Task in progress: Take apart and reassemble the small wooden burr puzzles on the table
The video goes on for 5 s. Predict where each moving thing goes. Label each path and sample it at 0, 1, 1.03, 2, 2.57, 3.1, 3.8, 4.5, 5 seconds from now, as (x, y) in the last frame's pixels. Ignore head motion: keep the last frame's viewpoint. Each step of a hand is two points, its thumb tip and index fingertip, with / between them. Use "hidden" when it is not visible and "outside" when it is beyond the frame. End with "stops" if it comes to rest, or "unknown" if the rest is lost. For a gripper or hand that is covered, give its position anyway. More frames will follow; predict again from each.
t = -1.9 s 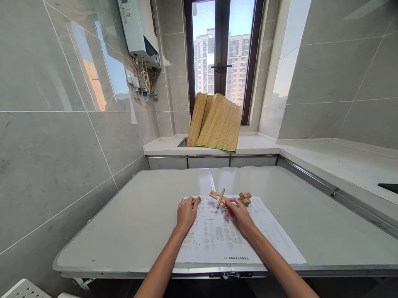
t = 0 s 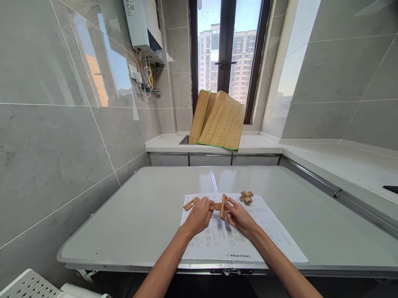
flat slotted wooden puzzle piece: (216, 206) (219, 206) (219, 206) (212, 203) (206, 205) (206, 207) (198, 204) (189, 201) (189, 201)
flat slotted wooden puzzle piece: (223, 206) (228, 205) (228, 205) (233, 203) (222, 215) (212, 214) (200, 200) (194, 203) (194, 203)
left hand: (211, 209)/(216, 209) (216, 210)/(216, 209) (215, 209)/(216, 209) (214, 207)/(211, 208) (209, 208)/(210, 204) (207, 203)/(208, 204) (200, 203)/(200, 196) (207, 207)/(212, 209) (208, 208)/(212, 209)
right hand: (224, 202)/(224, 205) (227, 203)/(225, 201) (228, 203)/(225, 201) (230, 198)/(226, 202) (220, 211)/(220, 202) (222, 209)/(217, 205) (225, 209)/(222, 208) (240, 198)/(248, 195) (241, 197)/(249, 194)

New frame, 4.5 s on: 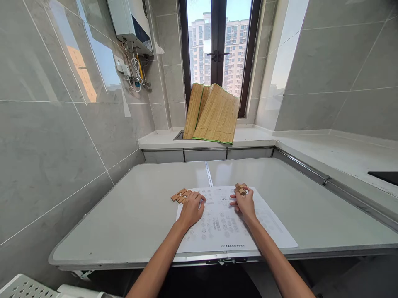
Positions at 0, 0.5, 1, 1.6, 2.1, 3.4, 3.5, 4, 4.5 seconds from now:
chunky wooden burr puzzle: (241, 190) (241, 188) (221, 188) (208, 200) (209, 201) (208, 201) (208, 202) (209, 200) (208, 198)
left hand: (202, 202)/(207, 203) (202, 202)/(207, 204) (210, 203)/(209, 196) (216, 209)/(212, 196) (215, 208)/(215, 198) (216, 211)/(214, 198) (217, 212)/(215, 198) (216, 208)/(212, 190) (215, 208)/(210, 188)
right hand: (234, 191)/(242, 188) (235, 191)/(243, 187) (227, 187)/(225, 188) (214, 201)/(211, 208) (211, 209)/(208, 212) (212, 208)/(209, 213) (211, 210)/(208, 210) (211, 207)/(214, 206) (214, 204)/(211, 195)

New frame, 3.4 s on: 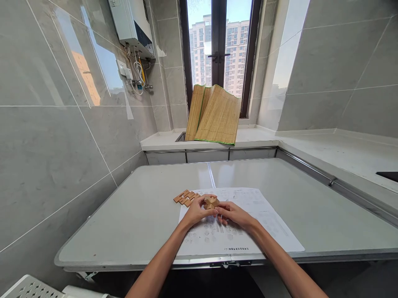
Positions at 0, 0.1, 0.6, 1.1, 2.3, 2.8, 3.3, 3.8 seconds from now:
chunky wooden burr puzzle: (211, 203) (211, 204) (212, 201) (211, 199) (211, 200) (214, 202) (211, 207) (204, 210)
left hand: (219, 212)/(217, 199) (220, 213)/(218, 199) (219, 210)/(215, 191) (219, 209)/(213, 189) (218, 210)/(214, 192) (218, 213)/(212, 198) (220, 218)/(215, 198) (209, 211)/(207, 207)
right hand: (215, 209)/(212, 215) (214, 212)/(211, 211) (214, 209)/(217, 207) (217, 206)/(214, 196) (215, 208)/(211, 204) (227, 198)/(227, 199) (217, 203)/(216, 205) (219, 202)/(217, 204)

